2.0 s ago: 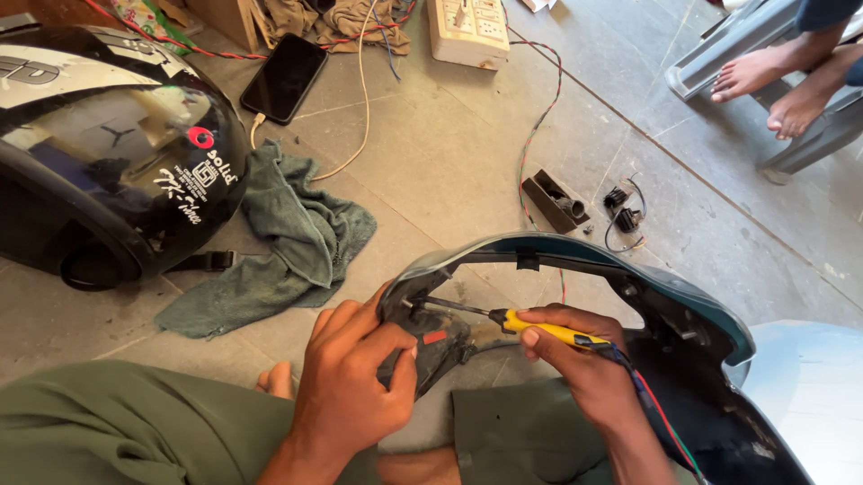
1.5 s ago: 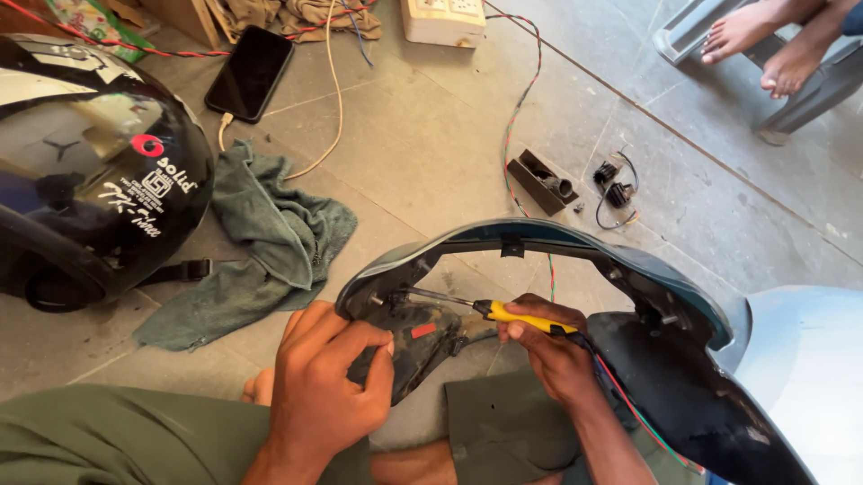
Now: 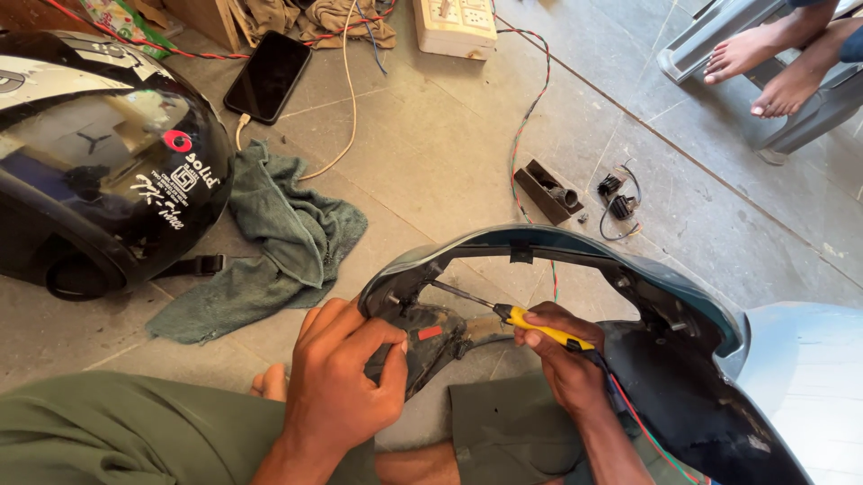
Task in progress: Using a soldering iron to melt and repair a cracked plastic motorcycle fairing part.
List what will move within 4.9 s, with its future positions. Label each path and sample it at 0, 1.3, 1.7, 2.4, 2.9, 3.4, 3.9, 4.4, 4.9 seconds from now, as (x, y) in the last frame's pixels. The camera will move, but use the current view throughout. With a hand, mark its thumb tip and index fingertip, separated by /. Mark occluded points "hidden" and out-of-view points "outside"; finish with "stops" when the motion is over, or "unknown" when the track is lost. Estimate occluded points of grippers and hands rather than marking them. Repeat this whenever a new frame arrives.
yellow soldering iron: (519, 317) (523, 341) (519, 333) (520, 298) (514, 299) (501, 303) (492, 287) (478, 292) (471, 291)
right hand: (530, 341)/(527, 319) (539, 346)/(529, 331) (534, 336)/(527, 322) (539, 276)/(537, 300) (534, 273)/(530, 293) (512, 281)/(513, 304) (499, 255)/(511, 296) (475, 261)/(495, 304) (478, 277)/(490, 285)

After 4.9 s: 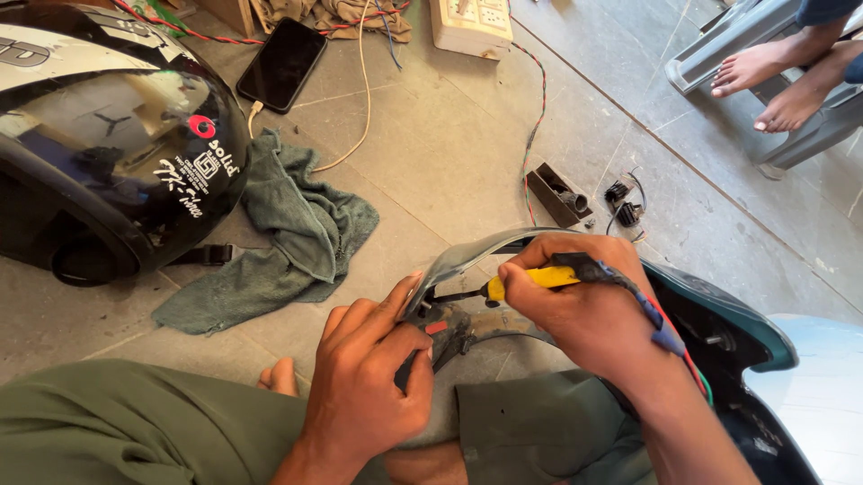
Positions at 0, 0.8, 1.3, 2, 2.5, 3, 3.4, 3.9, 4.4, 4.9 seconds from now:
yellow soldering iron: (499, 287) (506, 288) (514, 286) (532, 358) (510, 371) (510, 371) (514, 371) (508, 372) stops
black plastic motorcycle fairing: (690, 323) (692, 320) (692, 319) (665, 318) (675, 316) stops
right hand: (508, 273)/(517, 281) (510, 266)/(520, 294) (522, 266)/(525, 292) (559, 353)/(537, 353) (535, 370)/(515, 365) (539, 365)/(508, 364) (544, 365)/(513, 364) (538, 364)/(506, 365) (532, 363)/(503, 366) (535, 371)/(507, 374)

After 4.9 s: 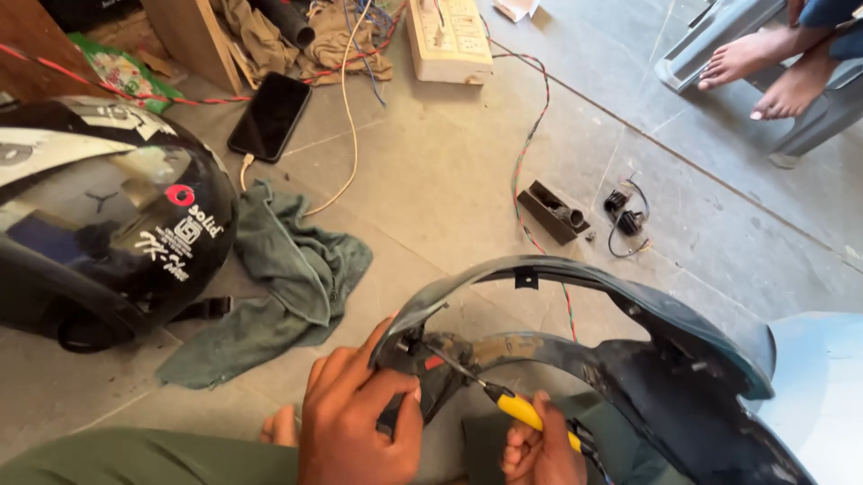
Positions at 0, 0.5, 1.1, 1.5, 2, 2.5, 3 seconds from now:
right hand: (545, 398)/(517, 402) (542, 396)/(520, 410) (541, 390)/(525, 405) (547, 392)/(525, 401) (543, 387)/(522, 397) (548, 382)/(535, 393) (530, 379)/(523, 399)

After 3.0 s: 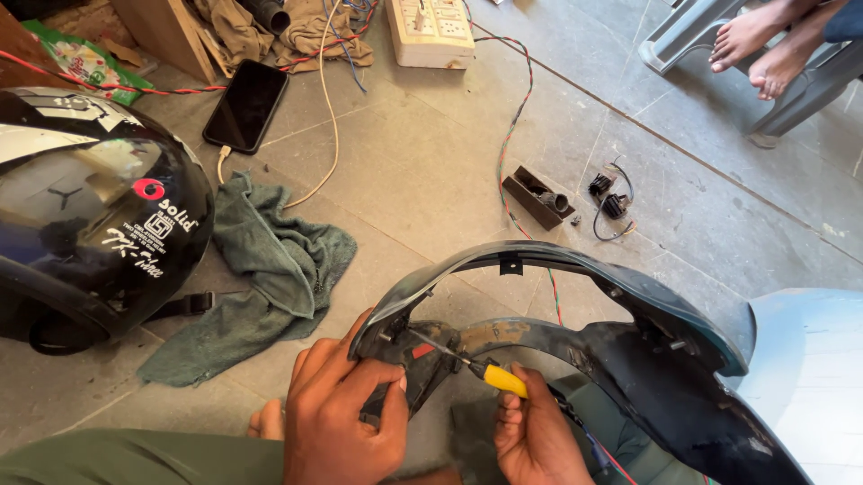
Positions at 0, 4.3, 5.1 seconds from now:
yellow soldering iron: (503, 380) (594, 223) (594, 223)
left hand: (395, 388)/(393, 380) (430, 397)/(430, 393) (417, 401)/(412, 396)
right hand: (519, 366)/(512, 385) (501, 366)/(504, 361) (452, 348)/(445, 339)

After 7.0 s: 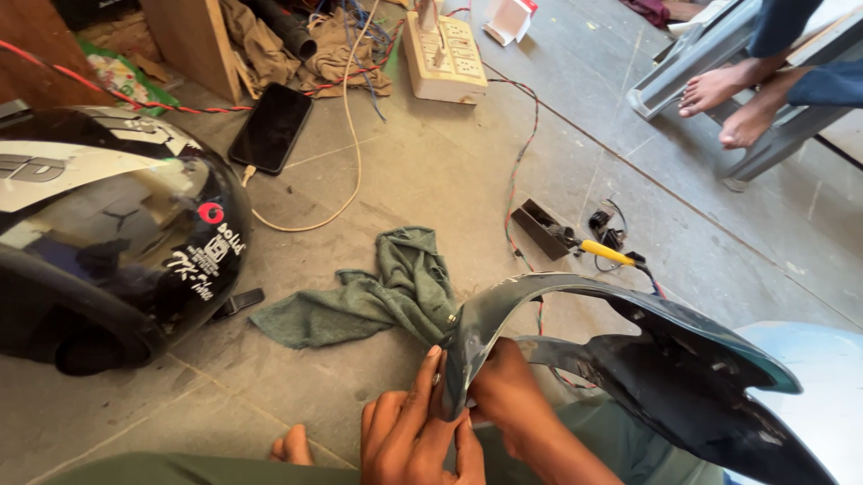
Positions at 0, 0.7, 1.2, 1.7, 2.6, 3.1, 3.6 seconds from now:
black plastic motorcycle fairing: (653, 337) (647, 334) (655, 336) (671, 345) (663, 337) (662, 334) (668, 330)
left hand: (458, 419)/(453, 372) (461, 419)/(455, 368) (460, 418)/(458, 381) (461, 422)/(456, 426) (465, 422)/(464, 406) (467, 431)/(467, 420) (466, 421)/(460, 417)
right hand: (451, 353)/(447, 361) (463, 386)/(450, 372) (466, 398)/(463, 384) (468, 385)/(455, 372) (458, 359)/(457, 353) (454, 354)/(446, 352) (448, 349)/(445, 345)

